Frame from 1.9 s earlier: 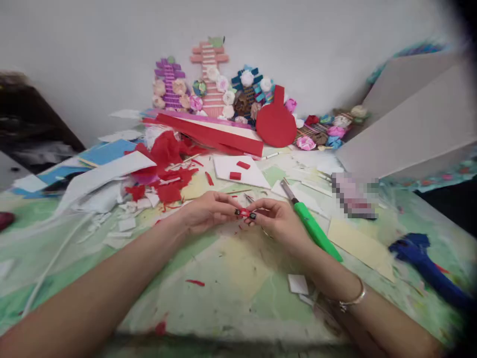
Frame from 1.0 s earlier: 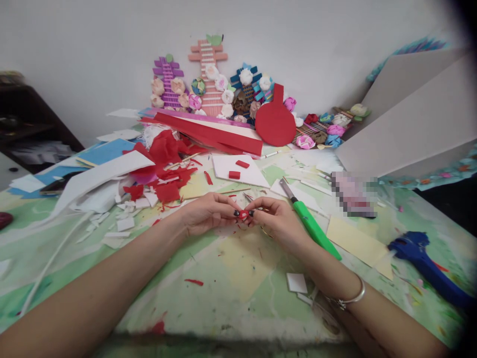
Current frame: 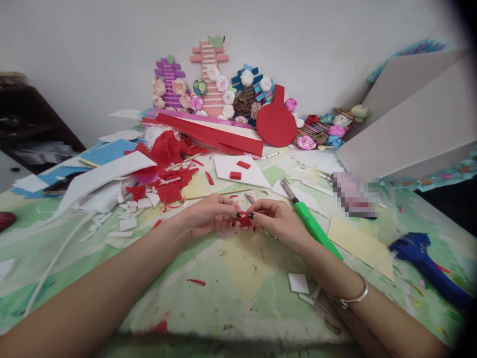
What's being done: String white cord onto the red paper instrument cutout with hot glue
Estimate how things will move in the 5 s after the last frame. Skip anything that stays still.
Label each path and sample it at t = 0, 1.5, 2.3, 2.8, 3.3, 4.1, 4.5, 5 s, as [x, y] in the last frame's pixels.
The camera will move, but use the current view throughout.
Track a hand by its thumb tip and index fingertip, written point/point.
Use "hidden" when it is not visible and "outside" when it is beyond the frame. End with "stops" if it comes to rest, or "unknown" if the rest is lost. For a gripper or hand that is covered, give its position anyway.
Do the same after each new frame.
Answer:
right hand: [252, 218]/[246, 218] [250, 226]/[249, 222] [254, 227]/[255, 219] [247, 224]/[252, 216] [246, 227]/[250, 220] [248, 223]/[247, 220] stops

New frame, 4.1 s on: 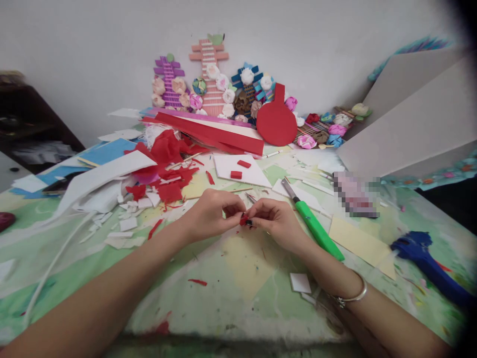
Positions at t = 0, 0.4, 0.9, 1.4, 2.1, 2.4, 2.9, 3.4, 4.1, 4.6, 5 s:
small red paper piece: [244, 219] [244, 218] [245, 218] [245, 220] [244, 223] [244, 225] [244, 225] [245, 225] [248, 207] stops
left hand: [239, 215]/[244, 217] [244, 221]/[244, 218] [241, 218]/[241, 219] [243, 218]/[244, 221] [241, 219]/[244, 222] [241, 218]/[244, 220] [241, 219]/[245, 222] [242, 219]/[245, 222] [247, 207]/[244, 208] stops
right hand: [249, 222]/[249, 220] [250, 220]/[250, 218] [251, 220]/[249, 218] [251, 220]/[248, 218] [250, 220]/[246, 219] [249, 220]/[247, 219] [250, 220]/[245, 219] [253, 220]/[247, 221] [256, 212]/[253, 210] stops

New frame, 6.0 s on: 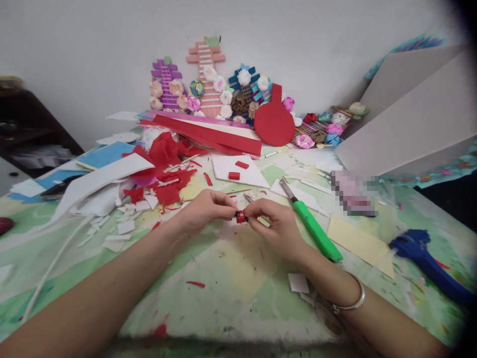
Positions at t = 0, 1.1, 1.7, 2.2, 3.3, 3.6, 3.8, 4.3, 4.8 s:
small red paper piece: [241, 216] [242, 220] [244, 223] [248, 222] [244, 222] [245, 225] [243, 226] [244, 221] [244, 221]
left hand: [239, 214]/[240, 215] [243, 217]/[243, 220] [248, 220]/[244, 222] [247, 221]/[247, 222] [246, 221]/[246, 221] [242, 225]/[245, 226] [243, 222]/[245, 226] [245, 216]/[244, 219] [242, 222]/[243, 223]
right hand: [251, 217]/[245, 221] [250, 223]/[251, 217] [252, 225]/[252, 218] [254, 225]/[252, 219] [252, 223]/[255, 224] [249, 224]/[249, 225] [249, 224]/[247, 224] [249, 220]/[246, 218] [249, 219]/[247, 217]

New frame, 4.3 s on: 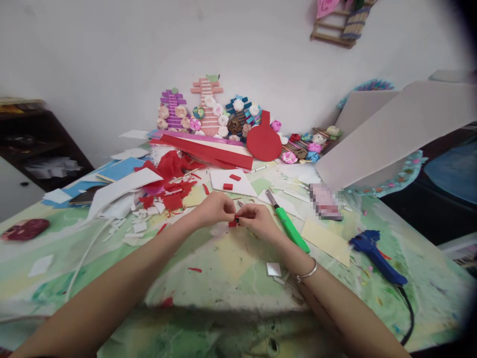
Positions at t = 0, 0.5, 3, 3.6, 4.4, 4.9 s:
blue hot glue gun: [375, 255] [375, 255] [369, 247] [385, 238] [276, 244] [275, 243]
left hand: [234, 217]/[233, 220] [231, 221]/[232, 223] [238, 217]/[234, 212] [239, 214]/[233, 210] [242, 226]/[241, 222] [241, 226]/[241, 221]
right hand: [238, 221]/[235, 219] [238, 220]/[236, 218] [364, 253]/[376, 260] [379, 241]/[371, 246] [264, 250]/[261, 264] [262, 251]/[267, 273]

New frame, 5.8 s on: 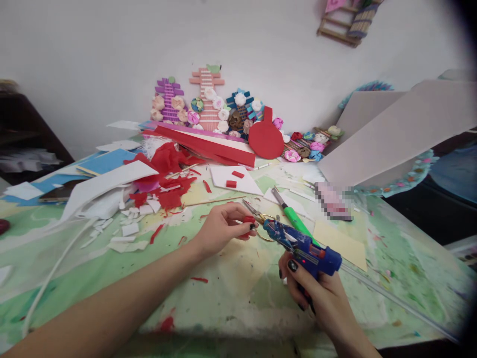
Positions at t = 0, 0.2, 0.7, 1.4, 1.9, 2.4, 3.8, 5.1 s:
small red paper piece: [248, 223] [248, 225] [247, 228] [248, 220] [242, 219] [243, 216] [239, 207] [247, 221]
blue hot glue gun: [304, 250] [306, 251] [316, 249] [339, 253] hidden hidden [410, 273] [410, 273]
short thin white cord piece: [296, 291] [296, 291] [296, 291] [296, 291] [296, 291] [296, 291] hidden [255, 217]
left hand: [258, 225]/[253, 221] [259, 226]/[252, 223] [259, 227]/[249, 223] [256, 227]/[249, 218] [239, 219]/[248, 223] [243, 216]/[248, 219] [242, 206]/[242, 206] [254, 215]/[251, 224]
right hand: [289, 259]/[282, 274] [290, 259]/[283, 272] [298, 260]/[288, 271] [316, 258]/[303, 265] unknown

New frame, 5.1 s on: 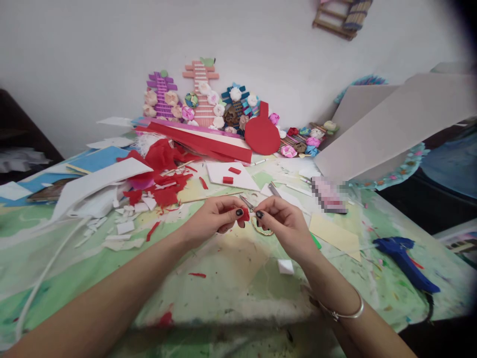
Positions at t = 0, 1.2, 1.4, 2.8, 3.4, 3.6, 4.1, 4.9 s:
right hand: [259, 214]/[257, 213] [260, 212]/[257, 214] [258, 213]/[257, 216] [257, 214]/[257, 217] [259, 212]/[258, 215] [257, 214]/[256, 216] [265, 207]/[263, 204] [259, 217]/[259, 219]

